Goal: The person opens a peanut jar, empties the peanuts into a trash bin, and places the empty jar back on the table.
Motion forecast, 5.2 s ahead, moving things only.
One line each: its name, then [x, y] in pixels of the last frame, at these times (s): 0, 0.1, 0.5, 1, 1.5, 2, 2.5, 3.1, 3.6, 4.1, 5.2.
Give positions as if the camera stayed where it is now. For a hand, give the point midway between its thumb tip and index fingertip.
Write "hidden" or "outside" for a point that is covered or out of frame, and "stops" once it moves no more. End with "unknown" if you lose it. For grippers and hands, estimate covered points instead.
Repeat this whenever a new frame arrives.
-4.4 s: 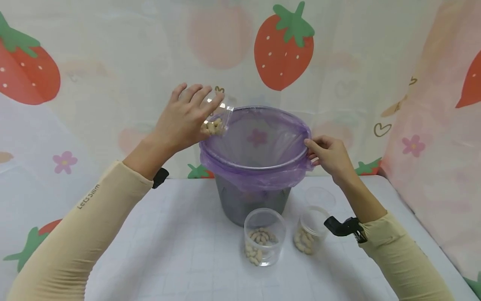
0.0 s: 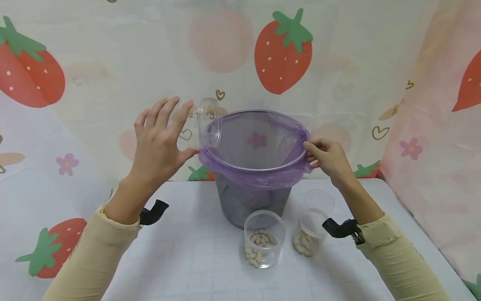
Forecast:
clear plastic jar: [196, 127] [195, 128] [191, 131] [186, 140] [178, 153] [172, 168] [171, 192] [189, 213] [195, 228] [192, 238] [191, 240]
left hand: [196, 131] [195, 133] [189, 137] [183, 146] [176, 157] [170, 171] [169, 189] [183, 207] [190, 221] [186, 229] [184, 232]

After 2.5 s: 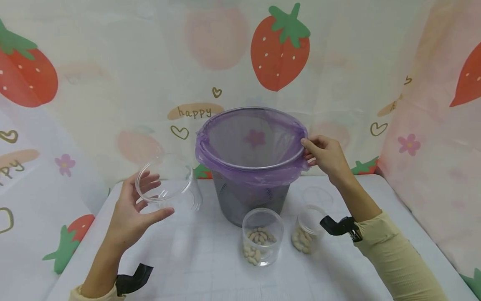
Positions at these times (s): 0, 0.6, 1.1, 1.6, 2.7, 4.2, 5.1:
clear plastic jar: [168, 191] [187, 212] [193, 227] [190, 237] stops
left hand: [166, 188] [181, 206] [188, 220] [184, 229] [183, 231] [183, 230] [179, 204]
right hand: [295, 143] [295, 143] [295, 144] [294, 143] [295, 143] [296, 144] [299, 161]

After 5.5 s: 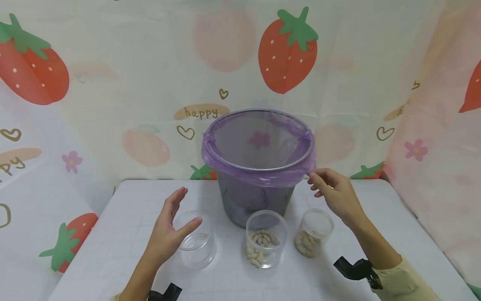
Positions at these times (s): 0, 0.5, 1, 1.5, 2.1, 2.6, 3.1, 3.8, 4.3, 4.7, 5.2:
left hand: [193, 199] [212, 203] [235, 216] [249, 224] [253, 227] [254, 230] stops
right hand: [301, 174] [294, 191] [284, 209] [275, 224] [269, 228] stops

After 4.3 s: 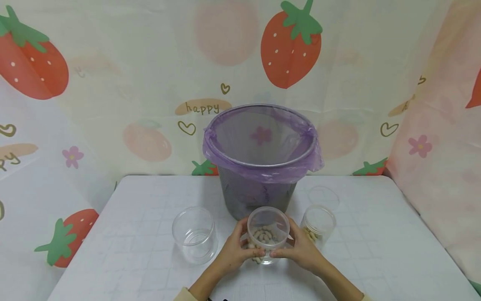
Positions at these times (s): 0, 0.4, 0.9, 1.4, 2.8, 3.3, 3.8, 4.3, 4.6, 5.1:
clear plastic jar with peanuts: [268, 236] [268, 236] [268, 235] [267, 236] [270, 226] [267, 214] [264, 211] [266, 213] [269, 216] [270, 218]
clear round jar lid: [268, 226] [268, 225] [269, 225] [268, 226] [272, 212] [267, 197] [264, 193] [267, 196] [271, 198] [273, 200]
left hand: [256, 228] [256, 228] [256, 227] [256, 227] [258, 217] [254, 205] [252, 201] [253, 203] [257, 206] [259, 206]

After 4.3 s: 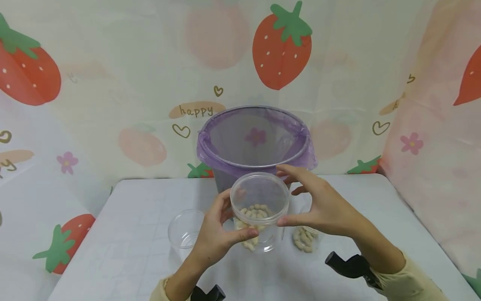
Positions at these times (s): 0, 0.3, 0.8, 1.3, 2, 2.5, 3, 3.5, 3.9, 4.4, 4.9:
clear plastic jar with peanuts: [259, 213] [263, 216] [264, 218] [264, 219] [266, 228] [263, 222] [267, 229] [262, 217] [261, 218] [264, 229] [263, 226]
clear round jar lid: [260, 196] [264, 198] [266, 200] [267, 202] [267, 215] [265, 207] [270, 218] [264, 202] [263, 203] [267, 210] [267, 202]
left hand: [247, 203] [251, 206] [253, 206] [254, 208] [255, 217] [253, 212] [256, 217] [252, 209] [251, 210] stops
right hand: [271, 191] [265, 192] [250, 203] [248, 203] [257, 225] [245, 204] [261, 223] [244, 201] [244, 200] [250, 211] [250, 204]

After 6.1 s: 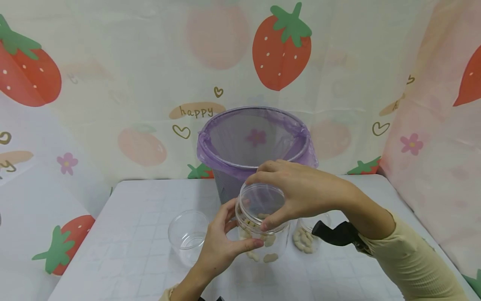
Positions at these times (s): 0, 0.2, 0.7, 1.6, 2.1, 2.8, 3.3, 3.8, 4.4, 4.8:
clear round jar lid: [267, 201] [267, 201] [268, 201] [279, 183] [298, 166] [326, 156] [341, 155] [344, 157] [346, 165] [346, 172]
right hand: [250, 205] [250, 204] [250, 204] [262, 184] [279, 168] [307, 158] [321, 153] [325, 154] [327, 160] [327, 164]

